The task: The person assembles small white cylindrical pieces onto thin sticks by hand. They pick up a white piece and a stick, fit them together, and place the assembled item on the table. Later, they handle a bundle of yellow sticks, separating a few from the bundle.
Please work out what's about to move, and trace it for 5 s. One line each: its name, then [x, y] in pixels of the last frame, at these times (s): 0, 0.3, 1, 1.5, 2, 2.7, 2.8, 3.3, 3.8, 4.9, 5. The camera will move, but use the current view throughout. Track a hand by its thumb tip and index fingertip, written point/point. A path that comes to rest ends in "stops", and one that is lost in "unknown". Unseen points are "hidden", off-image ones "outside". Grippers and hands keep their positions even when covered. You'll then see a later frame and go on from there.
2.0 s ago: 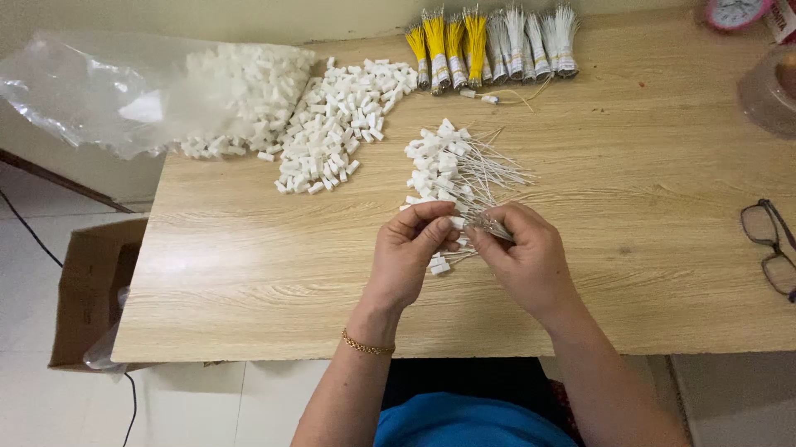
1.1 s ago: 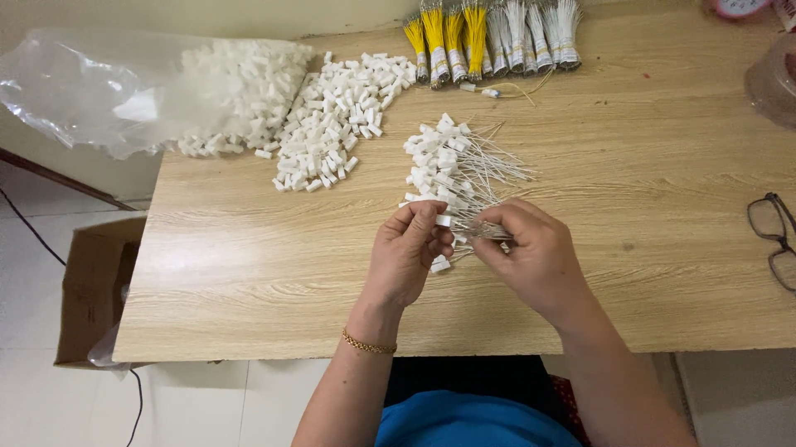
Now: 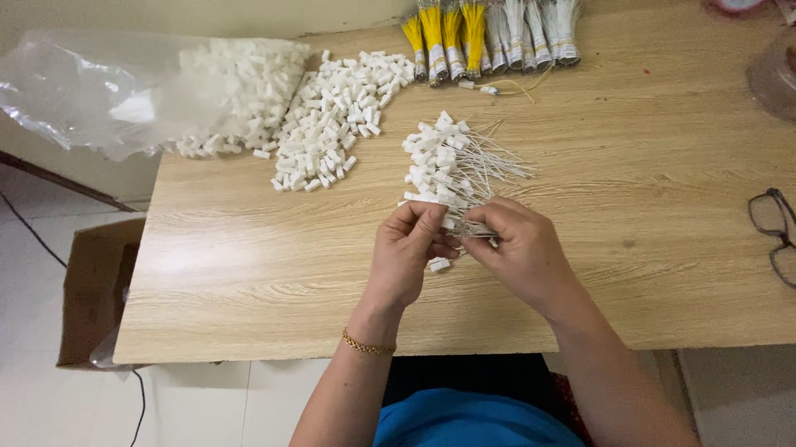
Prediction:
bundle of thin white wires: [479, 230] [485, 224] [601, 178] [510, 201] [480, 219] [496, 218] [498, 217] [491, 220] [485, 224] [556, 175] [542, 179]
small white plastic connector: [446, 222] [448, 219] [441, 177] hidden hidden hidden hidden hidden hidden hidden hidden
left hand: [440, 208]/[443, 217] [439, 202]/[443, 213] [442, 184]/[434, 177] [358, 177]/[348, 172] [446, 222]/[448, 213] [450, 223]/[452, 216] [447, 221]/[447, 213] [442, 224]/[443, 211] [444, 217]/[444, 208] [370, 172]/[348, 163] [353, 203]/[346, 183]
right hand: [462, 235]/[463, 222] [469, 230]/[469, 224] [579, 172]/[568, 177] [491, 209]/[490, 215] [464, 219]/[466, 229] [466, 218]/[472, 229] [475, 221]/[476, 225] [472, 225]/[479, 227] [472, 230]/[475, 224] [533, 176]/[534, 177] [523, 177]/[519, 187]

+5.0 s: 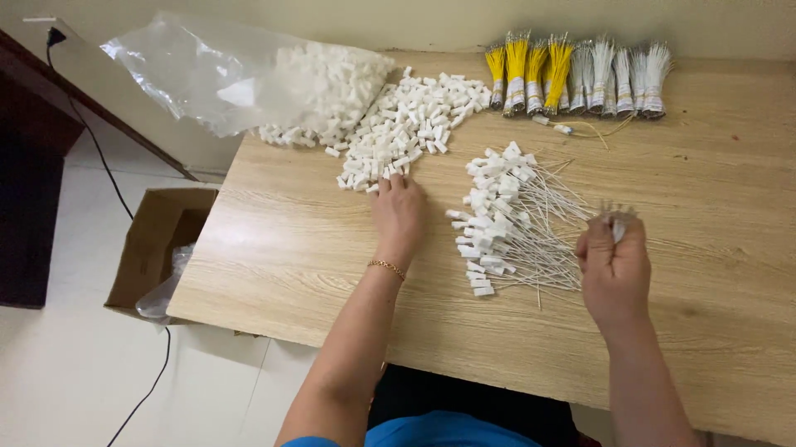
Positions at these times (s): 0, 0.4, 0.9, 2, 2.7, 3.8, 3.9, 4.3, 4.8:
bundle of thin white wires: [617, 227] [556, 242] [553, 244] [553, 250] [563, 256] [550, 258] [550, 258] [543, 246] [569, 216]
left hand: [410, 214]/[407, 193] [415, 203]/[417, 203] [511, 246]/[514, 232] [515, 241]/[520, 240] [498, 229]/[503, 219] [500, 234]/[502, 228] [507, 234]/[506, 229] [515, 227]/[513, 220] [396, 195]/[397, 193]
right hand: [596, 222]/[590, 231] [537, 244]/[538, 249] [533, 244]/[525, 246] [532, 244]/[527, 248] [540, 250]/[538, 255] [538, 256]/[538, 260] [533, 257]/[536, 261] [533, 251]/[539, 254] [561, 218]/[562, 223]

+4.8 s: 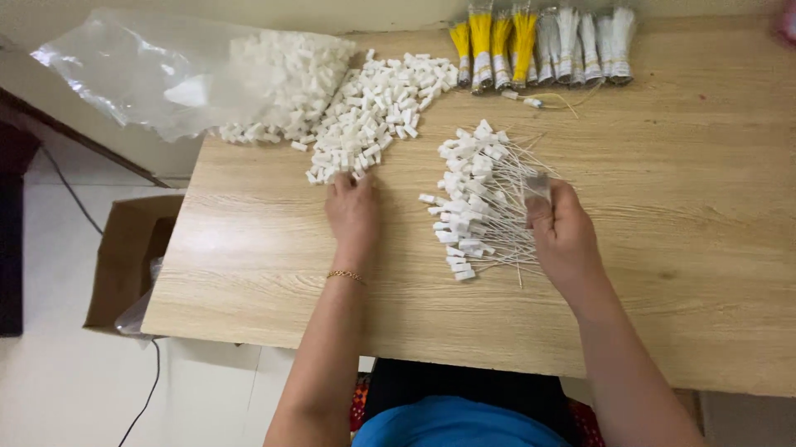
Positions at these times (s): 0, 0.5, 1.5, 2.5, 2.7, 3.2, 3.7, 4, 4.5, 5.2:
bundle of thin white wires: [539, 192] [535, 218] [532, 230] [520, 226] [524, 218] [555, 199] [524, 215] [521, 220] [524, 219] [521, 229]
small white plastic connector: hidden hidden [483, 223] [490, 224] [493, 209] hidden hidden hidden hidden hidden
small white plastic connector: hidden [380, 187] [380, 187] [380, 187] [380, 187] hidden hidden hidden hidden [476, 211]
left hand: [367, 185]/[368, 184] [427, 204]/[427, 187] [471, 205]/[492, 214] [480, 208]/[488, 217] [483, 194]/[487, 201] [378, 196]/[380, 195] [484, 217]/[487, 206] [490, 218]/[492, 216] [489, 217]/[491, 218] [460, 200]/[466, 199]
right hand: [531, 195]/[533, 199] [518, 225]/[514, 228] [515, 229]/[516, 242] [508, 224]/[514, 235] [511, 208]/[515, 221] [543, 197]/[536, 211] [515, 217]/[509, 233] [513, 222]/[509, 239] [514, 215]/[515, 220] [500, 232]/[507, 239]

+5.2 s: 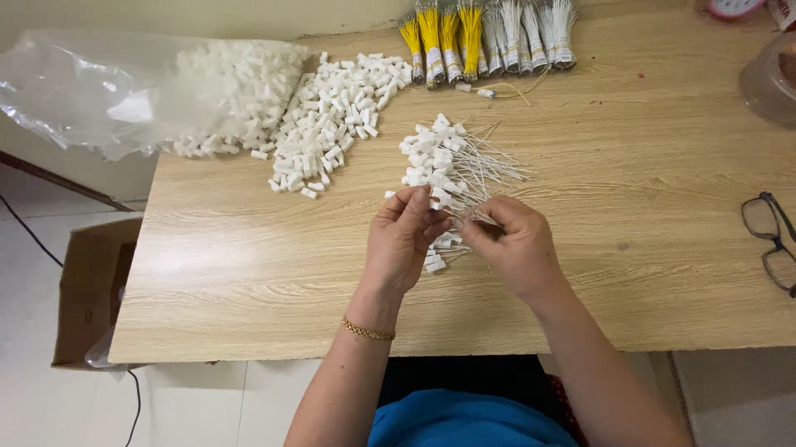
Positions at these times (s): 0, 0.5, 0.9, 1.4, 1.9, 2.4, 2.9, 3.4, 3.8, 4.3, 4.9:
bundle of thin white wires: [480, 216] [481, 224] [482, 225] [476, 222] [472, 224] [462, 219] [490, 173] [516, 194] [491, 211] [481, 209] [469, 211]
small white plastic connector: [434, 202] [436, 210] [438, 213] [442, 217] [446, 217] hidden hidden hidden hidden hidden hidden
left hand: [421, 194]/[427, 192] [424, 193]/[432, 203] [425, 193]/[434, 208] [436, 195]/[435, 208] [444, 190]/[444, 204] [440, 185]/[440, 200] [323, 189]/[307, 173] [353, 208]/[352, 206] [371, 217]/[375, 213] [369, 222]/[367, 216] [441, 217]/[439, 209]
right hand: [461, 221]/[467, 228] [459, 227]/[465, 225] [462, 226]/[467, 227] [462, 227]/[464, 226] [463, 228]/[467, 222] [453, 223]/[451, 214] [480, 174]/[471, 181] [502, 188]/[498, 200] [476, 208]/[470, 219] [468, 212]/[463, 219] [457, 215]/[455, 226]

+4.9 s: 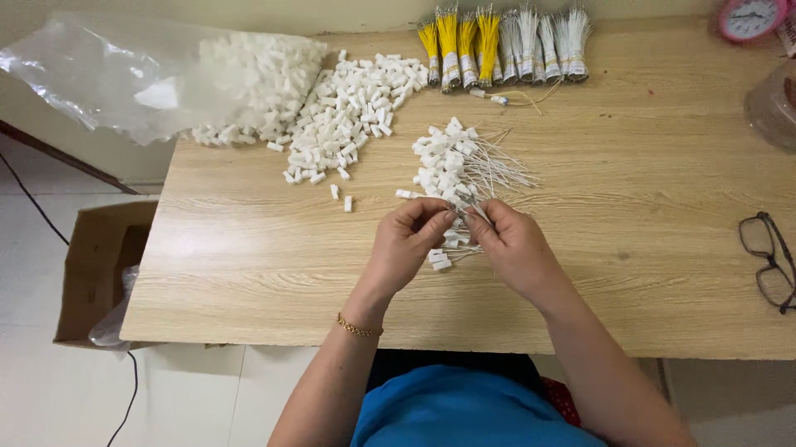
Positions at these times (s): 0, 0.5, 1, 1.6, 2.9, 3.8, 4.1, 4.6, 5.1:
bundle of thin white wires: [480, 212] [486, 212] [493, 215] [485, 219] [481, 223] [483, 217] [476, 220] [506, 187] [511, 179]
left hand: [452, 216]/[451, 209] [453, 216]/[454, 214] [435, 206]/[444, 205] [428, 202]/[443, 204] [440, 205]/[449, 209] [436, 195]/[442, 199] [440, 194]/[447, 198] [451, 185]/[451, 182] [355, 204]/[346, 198]
right hand: [469, 215]/[466, 226] [467, 218]/[467, 216] [467, 219]/[468, 213] [467, 225]/[466, 218] [472, 228]/[475, 221] [471, 224]/[470, 212] [468, 222]/[469, 209] [495, 176]/[481, 180] [497, 184]/[495, 199]

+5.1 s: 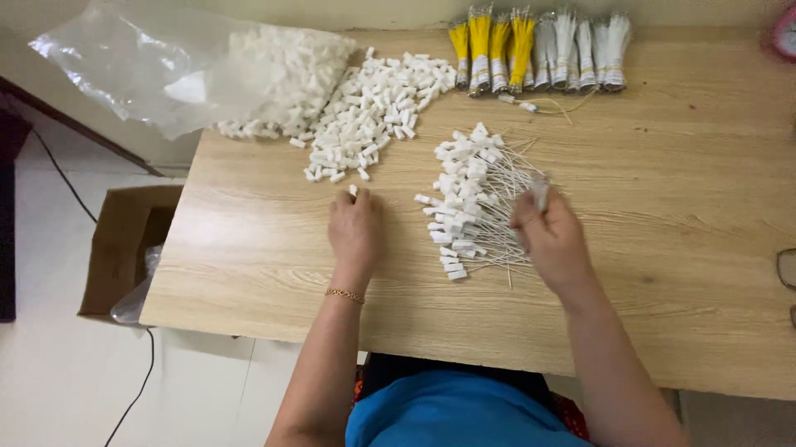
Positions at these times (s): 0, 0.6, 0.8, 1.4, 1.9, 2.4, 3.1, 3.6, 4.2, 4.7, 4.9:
bundle of thin white wires: [539, 196] [513, 223] [513, 228] [522, 229] [507, 228] [508, 226] [505, 219] [502, 214] [535, 183] [519, 207] [512, 214]
small white plastic connector: hidden hidden hidden [474, 226] [461, 209] [474, 214] [479, 209] [483, 205] hidden hidden hidden
small white plastic connector: [353, 190] [353, 190] [353, 190] [353, 190] [353, 190] [353, 190] [353, 190] [353, 190] [411, 202] [477, 216] hidden
left hand: [375, 206]/[367, 200] [474, 218]/[477, 210] [474, 218]/[477, 215] [467, 217]/[477, 207] [450, 206]/[455, 194] [461, 206]/[464, 199] [466, 204]/[464, 203] [476, 198]/[470, 200] [359, 190]/[355, 184] [476, 212]/[477, 199] [486, 215]/[487, 209]
right hand: [523, 200]/[521, 215] [494, 225]/[496, 227] [493, 233]/[496, 233] [496, 219]/[499, 222] [491, 231]/[495, 235] [493, 232]/[499, 230] [500, 221]/[500, 218] [497, 217]/[497, 214] [527, 182]/[517, 183] [510, 208]/[506, 222] [503, 220]/[504, 229]

